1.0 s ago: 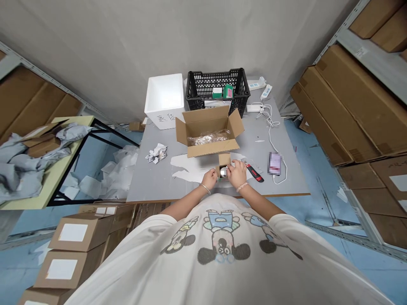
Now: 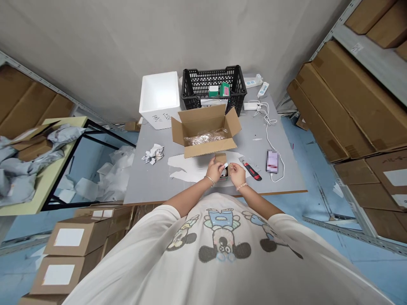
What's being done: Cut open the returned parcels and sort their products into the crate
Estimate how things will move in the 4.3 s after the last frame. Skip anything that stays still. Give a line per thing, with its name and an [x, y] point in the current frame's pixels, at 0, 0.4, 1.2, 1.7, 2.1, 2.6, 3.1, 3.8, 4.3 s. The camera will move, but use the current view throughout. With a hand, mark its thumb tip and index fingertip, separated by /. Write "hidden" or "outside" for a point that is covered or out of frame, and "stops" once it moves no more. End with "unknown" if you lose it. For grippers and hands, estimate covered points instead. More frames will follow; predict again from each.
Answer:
left hand: [223, 167]/[224, 168] [223, 167]/[223, 168] [217, 168]/[218, 160] [216, 168]/[218, 159] [217, 170]/[218, 160] [220, 170]/[218, 160] [215, 170]/[218, 166] [221, 164]/[220, 161] [220, 166]/[220, 160]
right hand: [231, 167]/[228, 165] [230, 167]/[226, 165] [224, 169]/[226, 160] [226, 170]/[226, 162] [224, 165]/[225, 162] [228, 172]/[225, 162] [224, 174]/[219, 172] [223, 175]/[222, 163] [224, 175]/[220, 167]

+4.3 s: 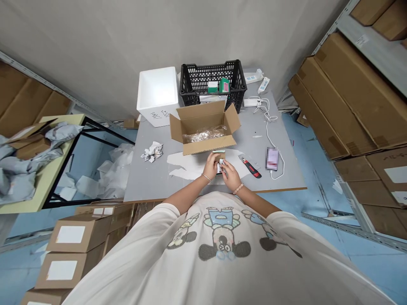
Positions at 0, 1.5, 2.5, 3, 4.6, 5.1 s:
green and pink product box: [219, 162] [221, 166] [227, 163] [226, 115] [195, 93] [195, 93]
large cardboard shipping box: [204, 129] [204, 129] [204, 129] [204, 129] [208, 139] [209, 140]
left hand: [219, 163]/[220, 158] [221, 173]/[222, 173] [213, 156]/[212, 152] [201, 114]/[200, 102] [176, 142]/[173, 142] [189, 150]/[191, 154]
right hand: [223, 172]/[219, 165] [227, 173]/[222, 171] [242, 168]/[242, 158] [244, 113]/[244, 113] [202, 81]/[203, 78] [206, 152]/[207, 143]

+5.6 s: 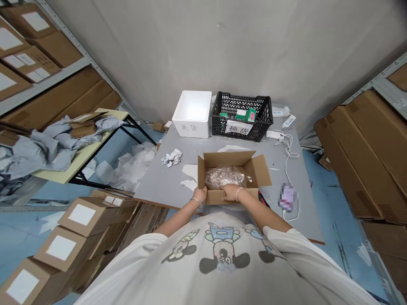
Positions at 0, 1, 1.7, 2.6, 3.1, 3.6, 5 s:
large cardboard shipping box: [228, 178] [233, 178] [231, 182] [216, 172] [226, 177] [223, 176] [220, 175]
right hand: [223, 202]/[221, 192] [258, 175]/[251, 174] [256, 180]/[247, 179] [237, 167]/[231, 173] [237, 186]/[244, 172] [218, 204]/[224, 185] [238, 186]/[238, 177]

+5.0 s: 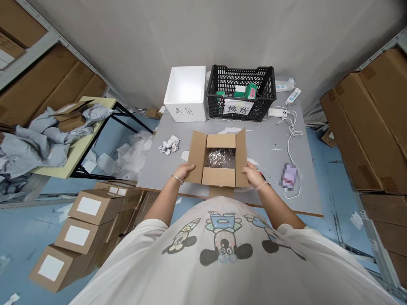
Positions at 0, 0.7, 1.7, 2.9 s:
large cardboard shipping box: [219, 159] [221, 161] [210, 172] [213, 167]
left hand: [196, 166]/[196, 166] [228, 188]/[230, 170] [183, 160]/[162, 149] [184, 161]/[181, 161]
right hand: [239, 170]/[238, 160] [227, 149]/[229, 132] [245, 157]/[240, 158] [235, 147]/[236, 146]

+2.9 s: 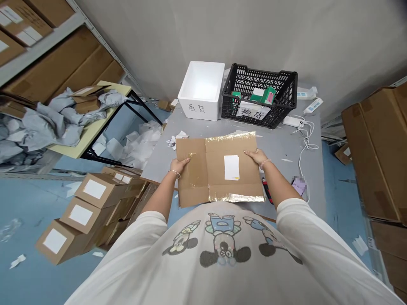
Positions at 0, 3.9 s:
large cardboard shipping box: [219, 169] [154, 155]
left hand: [190, 159]/[187, 159] [147, 191]/[147, 189]
right hand: [244, 153]/[245, 151] [194, 176]/[195, 176]

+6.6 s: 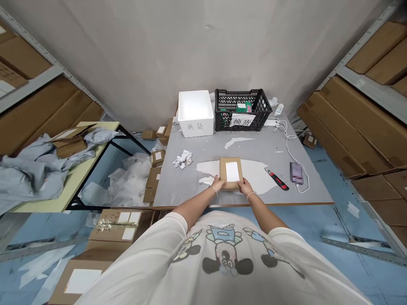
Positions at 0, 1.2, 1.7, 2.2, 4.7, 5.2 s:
small parcel with white label: [231, 172] [216, 171] stops
small parcel with white label: [83, 281] [83, 281] [87, 277] [83, 257] hidden hidden
right hand: [236, 181]/[239, 178] [111, 241]/[113, 234] unknown

